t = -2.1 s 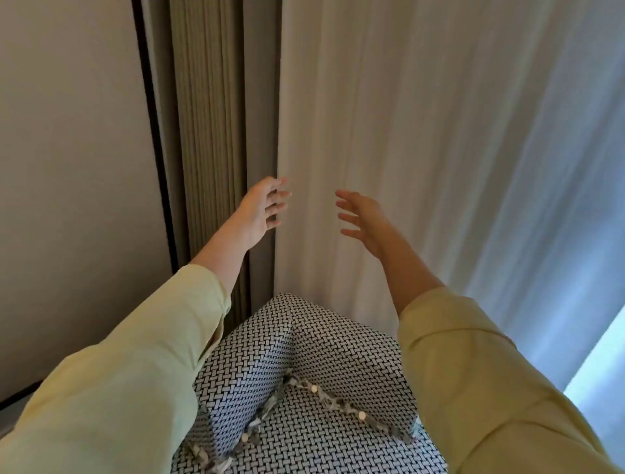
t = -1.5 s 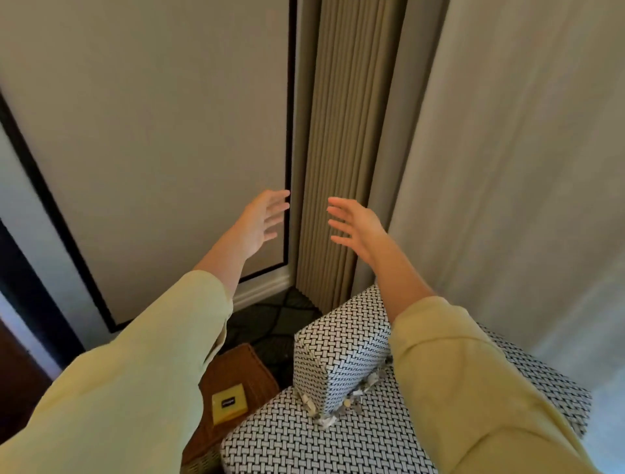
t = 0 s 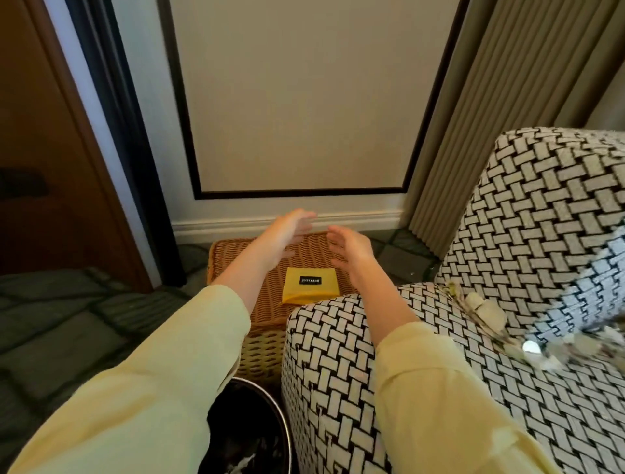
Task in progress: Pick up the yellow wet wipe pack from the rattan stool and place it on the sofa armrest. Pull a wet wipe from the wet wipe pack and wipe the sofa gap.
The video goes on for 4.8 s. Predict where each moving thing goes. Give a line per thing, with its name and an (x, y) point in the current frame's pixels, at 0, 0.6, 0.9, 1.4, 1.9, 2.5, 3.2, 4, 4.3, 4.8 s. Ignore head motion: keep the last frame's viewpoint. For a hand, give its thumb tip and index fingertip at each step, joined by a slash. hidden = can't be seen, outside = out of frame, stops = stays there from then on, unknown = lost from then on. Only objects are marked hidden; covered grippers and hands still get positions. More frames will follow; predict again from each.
yellow zip pack with black label: (311, 285) (313, 286) (322, 259) (438, 336) outside stops
handful of silver coins: (531, 348) (531, 348) (531, 348) (531, 348) (531, 348) (531, 348) (531, 348) hidden hidden outside
left hand: (312, 214)/(315, 216) (311, 276)/(292, 274) (315, 248)/(302, 246) (425, 233)/(424, 237) (448, 293)/(461, 289) (486, 328)/(481, 300) (465, 310)/(476, 308) (561, 365)/(548, 367) (549, 338)/(568, 346) (555, 351)/(585, 348)
right hand: (332, 230)/(328, 231) (327, 284)/(327, 277) (333, 258)/(332, 248) (440, 284)/(420, 272) (529, 345)/(481, 312) (513, 329)/(508, 331) (594, 337)/(603, 350) outside (624, 342)/(620, 350) outside

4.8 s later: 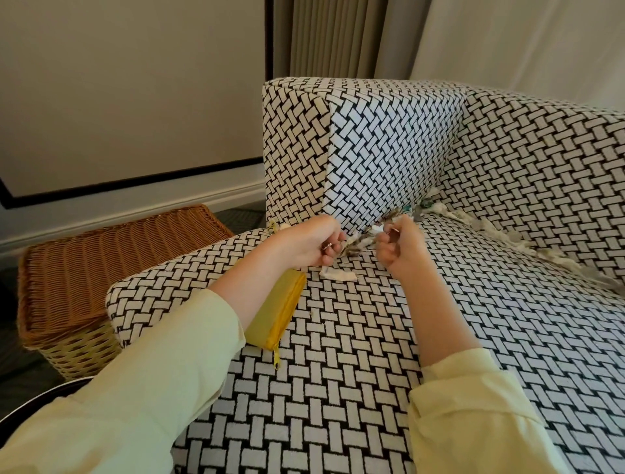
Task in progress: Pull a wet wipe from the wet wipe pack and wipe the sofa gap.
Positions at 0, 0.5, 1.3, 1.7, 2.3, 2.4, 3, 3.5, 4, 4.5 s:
yellow zip pack with black label: (275, 311) (275, 311) (249, 278) (248, 271) (198, 256) (198, 258) (215, 257) (223, 258) (224, 284) (225, 282)
handful of silver coins: (391, 233) hidden hidden (303, 242) hidden hidden hidden hidden hidden hidden
left hand: (327, 249)/(339, 239) (346, 245)/(367, 242) (301, 257)/(273, 228) (283, 247)/(288, 230) (218, 223)/(220, 222) (221, 228)/(224, 225) (238, 219)/(246, 213) (249, 213)/(256, 213) (271, 227)/(246, 235) (255, 207)/(245, 208)
right hand: (387, 230)/(386, 231) (324, 240)/(318, 235) (305, 227)/(293, 220) (292, 217)/(270, 230) (281, 221)/(276, 230) (266, 233)/(266, 239) (277, 231)/(274, 227) (264, 220)/(259, 232) (278, 242)/(267, 217) (263, 240)/(256, 225)

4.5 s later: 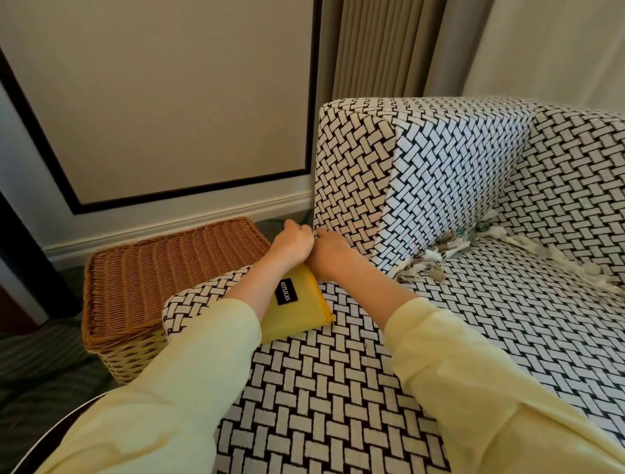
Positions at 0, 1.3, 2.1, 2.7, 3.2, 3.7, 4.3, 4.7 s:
wad of crumpled white paper scraps: (418, 269) (433, 266) (431, 265) (424, 263) (419, 260) (402, 270) (385, 268) (386, 280)
left hand: (304, 226)/(293, 226) (351, 269)/(346, 241) (349, 287)/(355, 265) (354, 278)/(371, 273) (395, 244)/(410, 268) (406, 244)/(424, 256) (385, 248)/(402, 255) (372, 250)/(374, 260)
right hand: (310, 260)/(302, 243) (358, 280)/(364, 280) (371, 275)/(404, 258) (414, 251)/(411, 259) (413, 216)/(417, 226) (409, 239)/(405, 251) (398, 242)/(398, 240) (404, 279)/(409, 258)

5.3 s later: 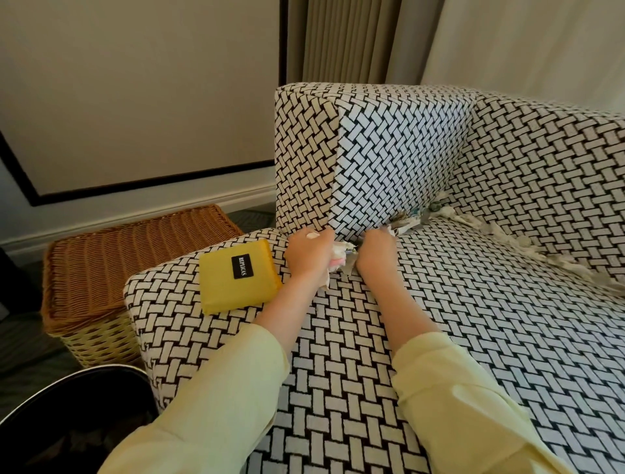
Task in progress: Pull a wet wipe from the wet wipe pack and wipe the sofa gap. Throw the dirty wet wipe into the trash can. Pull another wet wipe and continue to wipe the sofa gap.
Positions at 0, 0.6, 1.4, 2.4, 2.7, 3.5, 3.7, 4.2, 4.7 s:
wad of crumpled white paper scraps: (339, 257) (342, 251) (337, 228) (26, 340) (41, 400) (58, 465) stops
left hand: (325, 231)/(327, 238) (325, 228)/(328, 233) (331, 202)/(341, 215) (35, 308)/(36, 307) (43, 361)/(32, 364) (75, 340)/(78, 347) (90, 244)/(102, 245) (306, 215)/(313, 217) (355, 265)/(354, 250)
right hand: (371, 241)/(368, 238) (375, 219)/(369, 234) (343, 213)/(335, 215) (49, 322)/(57, 312) (87, 372)/(74, 380) (57, 336)/(67, 346) (85, 239)/(82, 250) (312, 215)/(299, 219) (388, 234)/(379, 232)

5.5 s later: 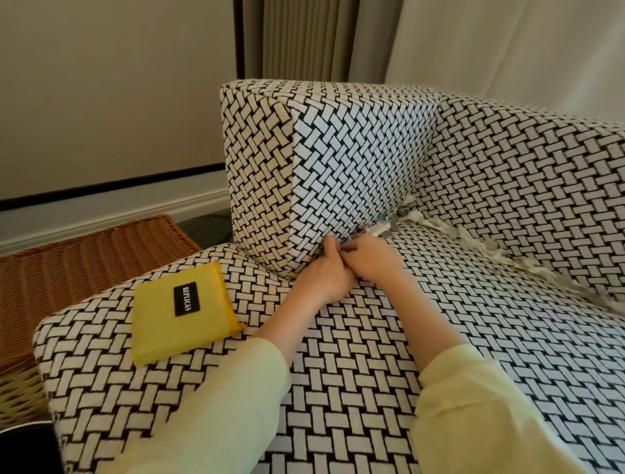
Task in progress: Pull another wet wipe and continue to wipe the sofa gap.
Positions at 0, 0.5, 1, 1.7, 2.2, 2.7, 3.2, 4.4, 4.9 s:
left hand: (347, 265)/(340, 248) (355, 269)/(339, 240) (348, 265)/(342, 251) (351, 270)/(336, 241) (349, 273)/(334, 238) (350, 270)/(343, 246) (336, 256)/(343, 244) (343, 235)/(351, 236) (348, 233)/(360, 234)
right hand: (335, 247)/(335, 254) (348, 239)/(347, 245) (375, 238)/(370, 240) (345, 252)/(339, 245) (338, 250)/(339, 244) (349, 244)/(346, 246) (372, 229)/(378, 239) (376, 252)/(363, 235) (356, 243)/(367, 220)

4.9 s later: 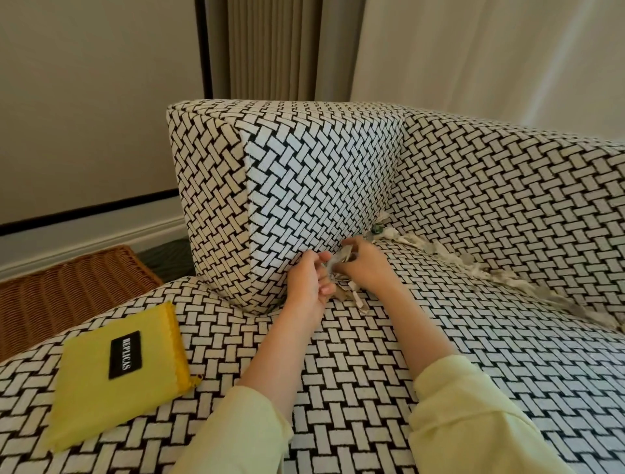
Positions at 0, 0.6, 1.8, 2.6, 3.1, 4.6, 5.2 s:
yellow zip pack with black label: (120, 371) (120, 371) (120, 371) (120, 371) (120, 371) (126, 354) (175, 355)
handful of silver coins: hidden (349, 259) hidden hidden (346, 262) (192, 307) hidden
left hand: (319, 257)/(331, 259) (318, 256)/(329, 259) (340, 243)/(351, 249) (331, 257)/(349, 253) (313, 283)/(323, 249) (175, 280)/(166, 294) (210, 309)/(176, 299)
right hand: (330, 267)/(340, 240) (346, 256)/(355, 231) (384, 261)/(366, 260) (340, 251)/(346, 251) (342, 248)/(337, 241) (190, 281)/(161, 295) (313, 267)/(311, 279)

